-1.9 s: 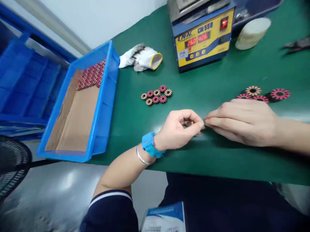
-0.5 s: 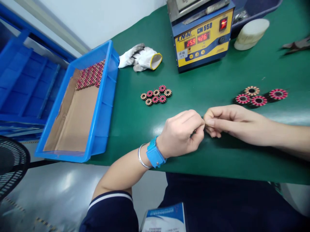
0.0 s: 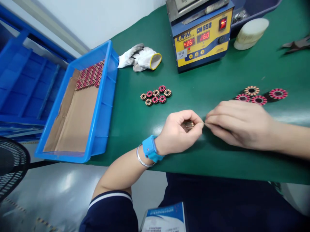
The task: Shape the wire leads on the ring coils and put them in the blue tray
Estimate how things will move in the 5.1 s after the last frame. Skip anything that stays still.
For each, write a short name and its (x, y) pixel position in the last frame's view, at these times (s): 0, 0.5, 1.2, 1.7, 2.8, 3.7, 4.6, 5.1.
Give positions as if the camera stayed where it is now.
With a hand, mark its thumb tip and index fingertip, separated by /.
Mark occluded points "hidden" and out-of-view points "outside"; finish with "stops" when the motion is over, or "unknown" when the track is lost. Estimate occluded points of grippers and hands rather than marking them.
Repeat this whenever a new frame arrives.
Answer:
copper-wound ring coil: (189, 124) (188, 123) (188, 123) (193, 127) (198, 110) (197, 113) (201, 120) hidden
left hand: (207, 125)/(200, 129) (211, 127)/(200, 129) (211, 127)/(200, 126) (195, 124)/(195, 106) (203, 113)/(191, 92) (205, 121)/(194, 90) (202, 122)/(199, 100) (144, 105)/(143, 95)
right hand: (207, 124)/(208, 127) (209, 128)/(204, 129) (212, 122)/(212, 125) (204, 124)/(201, 120) (211, 110)/(213, 117) (217, 104)/(224, 109) (203, 128)/(201, 98) (207, 123)/(191, 113)

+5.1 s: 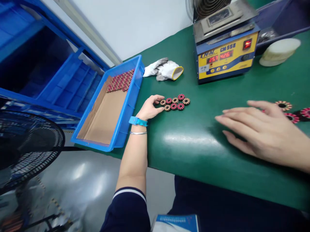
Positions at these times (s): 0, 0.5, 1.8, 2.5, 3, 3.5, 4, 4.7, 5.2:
copper-wound ring coil: (163, 102) (212, 124) (217, 129) (217, 128) (216, 125) (218, 128) (217, 127) stops
left hand: (162, 109)/(163, 100) (220, 133)/(215, 121) (229, 141)/(216, 128) (233, 139)/(216, 127) (230, 134)/(212, 121) (227, 138)/(223, 127) (227, 138)/(221, 126) (225, 135)/(219, 120) (224, 132)/(217, 117)
right hand: (226, 133)/(210, 121) (225, 137)/(226, 107) (223, 133)/(222, 132) (228, 128)/(227, 130) (228, 140)/(229, 143) (225, 132)/(226, 130) (230, 128)/(230, 124) (227, 124)/(229, 128) (231, 127)/(230, 129)

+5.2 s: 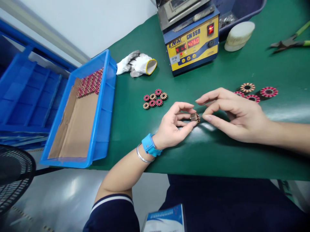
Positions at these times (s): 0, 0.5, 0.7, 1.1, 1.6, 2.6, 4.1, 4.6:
left hand: (200, 124)/(193, 109) (201, 125)/(192, 108) (200, 124)/(191, 108) (202, 127)/(193, 107) (203, 129)/(197, 108) (200, 125)/(193, 105) (200, 129)/(198, 117) (200, 124)/(197, 115)
right hand: (205, 118)/(205, 120) (206, 124)/(205, 127) (205, 123)/(203, 120) (203, 119)/(203, 120) (205, 120)/(204, 120) (203, 123)/(202, 118) (214, 104)/(221, 111) (203, 117)/(204, 118)

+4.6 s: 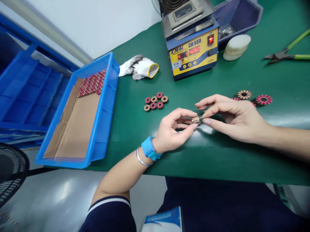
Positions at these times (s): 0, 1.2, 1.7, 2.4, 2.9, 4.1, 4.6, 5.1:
copper-wound ring coil: (196, 120) (196, 119) (194, 120) (190, 126) (188, 129) (183, 122) (182, 122) (184, 127)
left hand: (200, 127)/(197, 118) (201, 128)/(193, 112) (200, 128)/(194, 117) (198, 135)/(197, 119) (198, 137)/(197, 133) (196, 121)/(192, 123) (197, 121)/(191, 123) (205, 127)/(194, 127)
right hand: (203, 121)/(203, 121) (206, 118)/(207, 120) (208, 121)/(198, 124) (205, 129)/(202, 132) (205, 131)/(204, 133) (201, 117)/(196, 118) (200, 123)/(192, 124) (199, 124)/(202, 127)

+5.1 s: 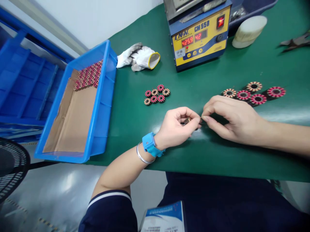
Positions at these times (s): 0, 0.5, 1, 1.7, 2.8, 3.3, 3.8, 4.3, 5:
copper-wound ring coil: (186, 121) (185, 118) (185, 118) (187, 124) (191, 129) hidden hidden hidden (185, 122)
left hand: (210, 122)/(198, 121) (201, 117)/(195, 119) (206, 118)/(196, 120) (203, 124)/(199, 130) (202, 125)/(199, 132) (202, 126)/(200, 134) (203, 126)/(199, 133) (203, 126)/(199, 132) (210, 124)/(198, 124)
right hand: (204, 118)/(207, 122) (204, 117)/(197, 117) (205, 118)/(199, 118) (204, 125)/(209, 128) (200, 123)/(211, 132) (199, 123)/(211, 133) (199, 123)/(212, 133) (200, 122)/(211, 131) (206, 121)/(205, 122)

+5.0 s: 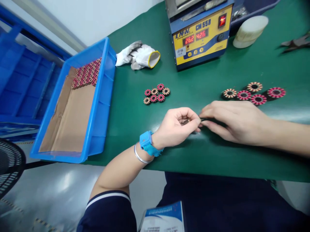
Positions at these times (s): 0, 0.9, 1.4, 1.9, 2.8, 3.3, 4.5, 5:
copper-wound ring coil: (186, 122) (196, 107) (195, 109) (200, 114) hidden hidden hidden hidden
copper-wound ring coil: (147, 101) (147, 101) (147, 101) (147, 101) (146, 101) (197, 118) (199, 118) (200, 117)
left hand: (211, 124)/(199, 124) (203, 113)/(197, 100) (201, 117)/(199, 100) (204, 121)/(198, 95) (152, 106)/(144, 102) (203, 130)/(201, 118) (207, 124)/(204, 116) (206, 122)/(207, 115)
right hand: (207, 121)/(206, 122) (212, 112)/(215, 114) (201, 122)/(208, 127) (214, 105)/(220, 110) (207, 118)/(196, 108) (206, 128)/(200, 111) (206, 119)/(204, 117) (206, 117)/(207, 118)

